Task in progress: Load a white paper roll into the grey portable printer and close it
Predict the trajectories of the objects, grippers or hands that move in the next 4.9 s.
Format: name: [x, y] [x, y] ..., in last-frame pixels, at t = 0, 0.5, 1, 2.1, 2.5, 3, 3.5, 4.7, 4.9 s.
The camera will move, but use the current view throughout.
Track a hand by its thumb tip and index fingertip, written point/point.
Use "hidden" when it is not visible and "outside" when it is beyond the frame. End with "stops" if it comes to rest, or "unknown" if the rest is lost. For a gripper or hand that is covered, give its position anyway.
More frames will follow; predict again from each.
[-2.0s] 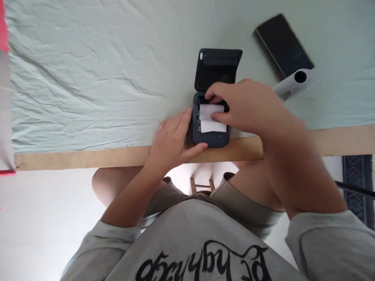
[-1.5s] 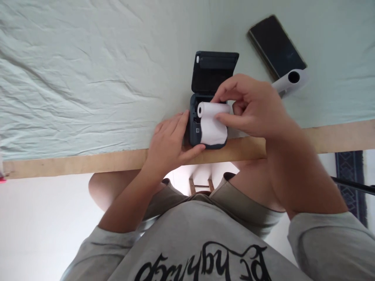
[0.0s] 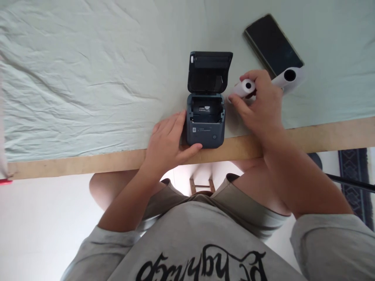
thin white paper roll with wide black core: [285, 79] [285, 79] [290, 83] [198, 113] [197, 117] [202, 119] [207, 122] [207, 131] [208, 130]
left hand: [200, 143]/[188, 112] [200, 142]/[187, 111] [198, 140]/[187, 110] [203, 143]/[188, 112] [198, 139]/[190, 113] [199, 126]/[190, 109] [200, 128]/[191, 108] [203, 133]/[199, 110] [204, 132]/[199, 110]
right hand: [231, 98]/[235, 84] [277, 86]/[300, 52] [278, 92]/[304, 63] [206, 106]/[203, 107] [205, 120]/[205, 126] [204, 136]/[207, 140] [231, 98]/[227, 73] [210, 113]/[231, 126] [210, 113]/[233, 125]

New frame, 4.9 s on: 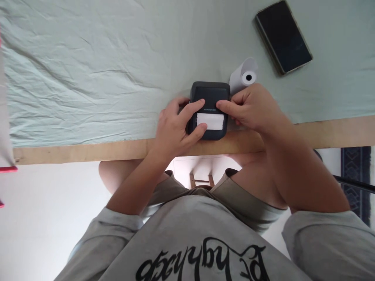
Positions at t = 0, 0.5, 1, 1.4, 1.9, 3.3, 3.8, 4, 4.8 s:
left hand: [206, 123]/[202, 101] [204, 122]/[203, 99] [203, 125]/[202, 100] [204, 127]/[201, 101] [205, 128]/[201, 101] [209, 141]/[193, 99] [209, 143]/[192, 100] [209, 143]/[193, 101] [199, 127]/[190, 103]
right hand: [213, 105]/[236, 117] [227, 102]/[235, 115] [228, 106]/[235, 115] [219, 121]/[234, 119] [218, 116]/[233, 124] [232, 91]/[231, 120] [213, 117]/[233, 122] [212, 130]/[240, 116] [228, 81]/[252, 90]

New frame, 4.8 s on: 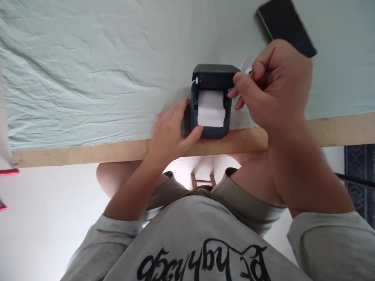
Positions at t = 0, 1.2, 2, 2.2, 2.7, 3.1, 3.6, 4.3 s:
thick white paper roll with small core: [248, 67] [248, 67] [248, 67] [248, 67] [248, 67] [247, 77] [242, 88] [240, 87]
thin white paper roll with wide black core: [211, 106] [354, 33] [296, 71] [281, 70] [279, 69] [285, 67] stops
left hand: [200, 126]/[191, 101] [162, 102]/[169, 123] [194, 117]/[183, 133] [194, 118]/[184, 133] [194, 119]/[183, 133] stops
right hand: [231, 77]/[257, 85] [363, 11]/outside [271, 70]/[285, 77] [264, 85]/[278, 70] [267, 86]/[278, 60] [237, 92]/[243, 64] [232, 104]/[239, 79] [229, 102]/[239, 71]

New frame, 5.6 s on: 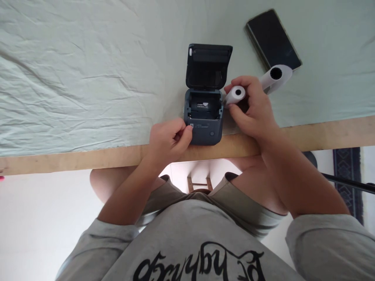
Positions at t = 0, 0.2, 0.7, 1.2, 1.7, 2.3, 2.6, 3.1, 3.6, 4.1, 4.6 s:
thick white paper roll with small core: [234, 96] [236, 95] [253, 84] [211, 95] [205, 96] [203, 104] [203, 107] [203, 116] [204, 118] [206, 129] [205, 128]
left hand: [188, 128]/[177, 141] [189, 128]/[178, 141] [188, 128]/[178, 142] [188, 128]/[178, 141] [188, 129]/[178, 142] [188, 128]/[178, 142] [187, 123]/[178, 136] [195, 118]/[184, 109] [193, 123]/[185, 109] [193, 125]/[186, 110] [196, 127]/[193, 106]
right hand: [225, 107]/[226, 86] [227, 105]/[224, 89] [234, 99]/[252, 64] [204, 105]/[205, 92] [205, 99]/[210, 101] [208, 103]/[209, 109] [211, 107]/[210, 113] [208, 130]/[211, 135] [228, 91]/[232, 82] [236, 84]/[240, 73] [206, 109]/[202, 93]

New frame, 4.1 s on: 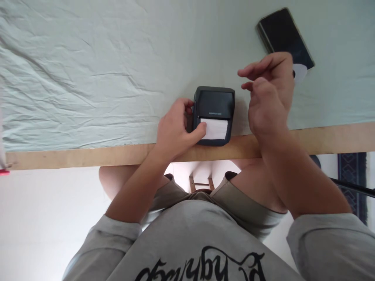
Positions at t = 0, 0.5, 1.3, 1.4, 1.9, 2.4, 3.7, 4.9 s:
thick white paper roll with small core: [214, 129] [214, 127] [213, 127] [214, 127] [214, 127] [214, 127] [214, 127] [306, 76]
left hand: [201, 124]/[194, 109] [204, 126]/[203, 105] [206, 128]/[197, 100] [205, 131]/[195, 99] [212, 150]/[193, 106] [213, 148]/[192, 104] [205, 133]/[195, 106] [205, 134]/[194, 107]
right hand: [249, 84]/[254, 72] [215, 109]/[212, 92] [229, 93]/[214, 90] [229, 94]/[214, 90] [227, 121]/[223, 89] [230, 119]/[226, 84] [223, 107]/[231, 85] [281, 76]/[266, 67]

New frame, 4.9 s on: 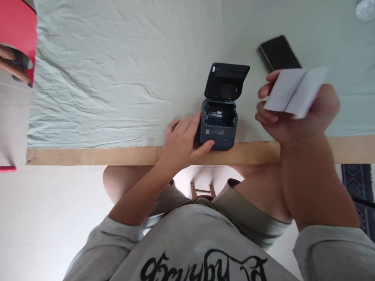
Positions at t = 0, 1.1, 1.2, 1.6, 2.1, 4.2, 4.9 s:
thick white paper roll with small core: [300, 93] [249, 104] stops
thin white paper roll with wide black core: hidden [279, 94] [279, 94] [299, 79] [220, 106] [219, 133] [217, 132]
left hand: [211, 139]/[200, 115] [210, 139]/[200, 114] [209, 139]/[200, 114] [209, 139]/[200, 114] [211, 140]/[200, 114] [211, 142]/[211, 126] [216, 150]/[203, 113]
right hand: [278, 92]/[266, 84] [267, 101]/[279, 75] [265, 103]/[275, 83] [285, 90]/[299, 70] [224, 110]/[214, 103] [228, 115]/[242, 139] [224, 118]/[239, 140]

